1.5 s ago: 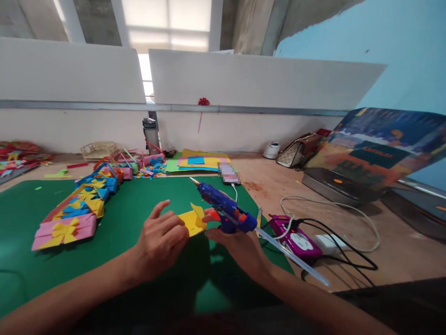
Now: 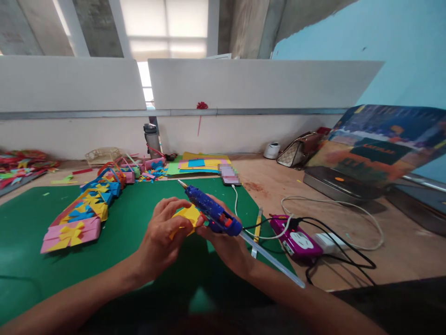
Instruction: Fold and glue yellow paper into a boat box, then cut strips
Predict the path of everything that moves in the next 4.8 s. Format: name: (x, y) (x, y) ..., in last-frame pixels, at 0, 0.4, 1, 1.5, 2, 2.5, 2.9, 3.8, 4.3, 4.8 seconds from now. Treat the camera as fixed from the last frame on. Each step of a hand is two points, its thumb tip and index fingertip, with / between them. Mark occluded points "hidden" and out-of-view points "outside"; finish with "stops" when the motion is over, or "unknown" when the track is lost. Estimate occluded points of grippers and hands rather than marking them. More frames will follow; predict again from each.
blue hot glue gun: (215, 211) (213, 212) (212, 212) (211, 211) (215, 210) (222, 206) (227, 206) (226, 207) (226, 206) (213, 217)
left hand: (187, 223)/(192, 229) (192, 223)/(192, 232) (191, 222)/(190, 230) (190, 222)/(190, 232) (187, 220)/(188, 230) (186, 218)/(181, 223) (184, 217)/(182, 224) (183, 218)/(183, 229) stops
right hand: (197, 225)/(202, 195) (196, 226)/(200, 198) (194, 224)/(197, 199) (195, 223)/(197, 202) (197, 219)/(200, 200) (203, 215)/(204, 206) (204, 215)/(205, 213) (207, 215)/(207, 206) (206, 217)/(204, 215) (198, 224)/(202, 201)

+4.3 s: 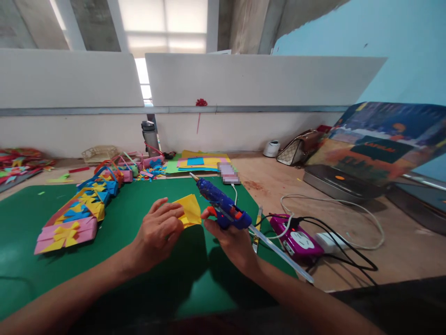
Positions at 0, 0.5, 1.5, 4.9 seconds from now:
yellow paper box: (188, 210) (188, 218) (182, 219) (201, 240)
blue hot glue gun: (225, 206) (212, 217) (210, 217) (259, 173)
left hand: (181, 222)/(181, 232) (184, 222)/(182, 230) (179, 223)/(186, 228) (265, 194)/(264, 198)
right hand: (205, 217)/(202, 215) (196, 225)/(201, 201) (199, 225)/(205, 195) (260, 161)/(257, 165)

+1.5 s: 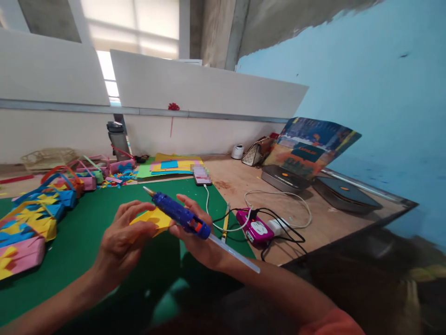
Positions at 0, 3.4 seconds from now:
yellow paper box: (155, 221) (175, 239)
blue hot glue gun: (181, 215) (227, 172)
left hand: (150, 225)/(157, 229) (231, 190)/(230, 194)
right hand: (170, 225)/(175, 195) (227, 162)/(225, 165)

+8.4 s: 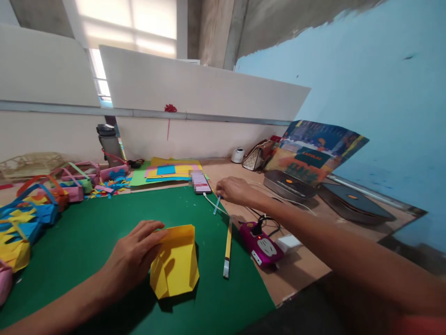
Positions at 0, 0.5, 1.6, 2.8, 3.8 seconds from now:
yellow paper box: (175, 262) (169, 260) (170, 260) (157, 260) (146, 260)
left hand: (157, 241)/(169, 233) (142, 233)/(155, 217) (147, 243)/(155, 232) (134, 296)/(144, 287) (130, 219)/(137, 216)
right hand: (219, 193)/(219, 195) (169, 295)/(181, 272) (181, 230)/(177, 220) (179, 270)/(178, 274) (138, 264)/(149, 249)

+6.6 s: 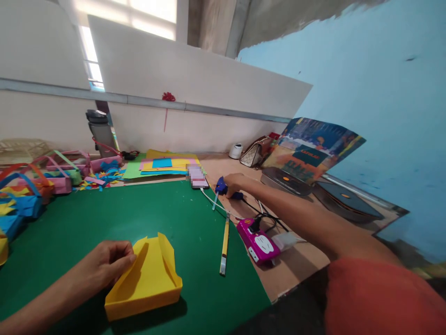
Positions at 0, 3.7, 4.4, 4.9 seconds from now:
yellow paper box: (145, 277) (164, 274) (169, 270) (173, 271)
left hand: (148, 255)/(128, 269) (140, 259)/(147, 248) (146, 252)/(141, 254) (143, 258)/(148, 262)

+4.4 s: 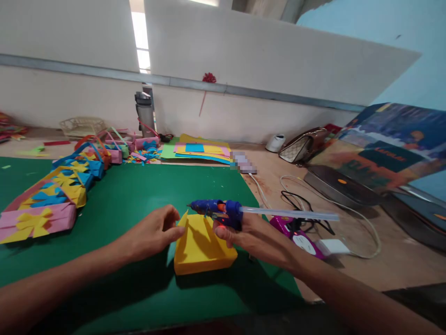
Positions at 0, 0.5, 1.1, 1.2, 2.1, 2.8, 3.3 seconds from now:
blue hot glue gun: (220, 211) (216, 216) (213, 212) (213, 212) (214, 217) (228, 198) (233, 203)
left hand: (185, 224)/(179, 225) (181, 229)/(182, 234) (179, 232)/(183, 234) (178, 232)/(183, 235) (180, 232)/(182, 236) (180, 236)/(184, 236) (177, 237)/(185, 235)
right hand: (212, 226)/(203, 216) (212, 234)/(221, 235) (209, 229)/(227, 229) (209, 228)/(227, 227) (210, 235)/(230, 232) (220, 215)/(239, 231) (223, 214)/(222, 223)

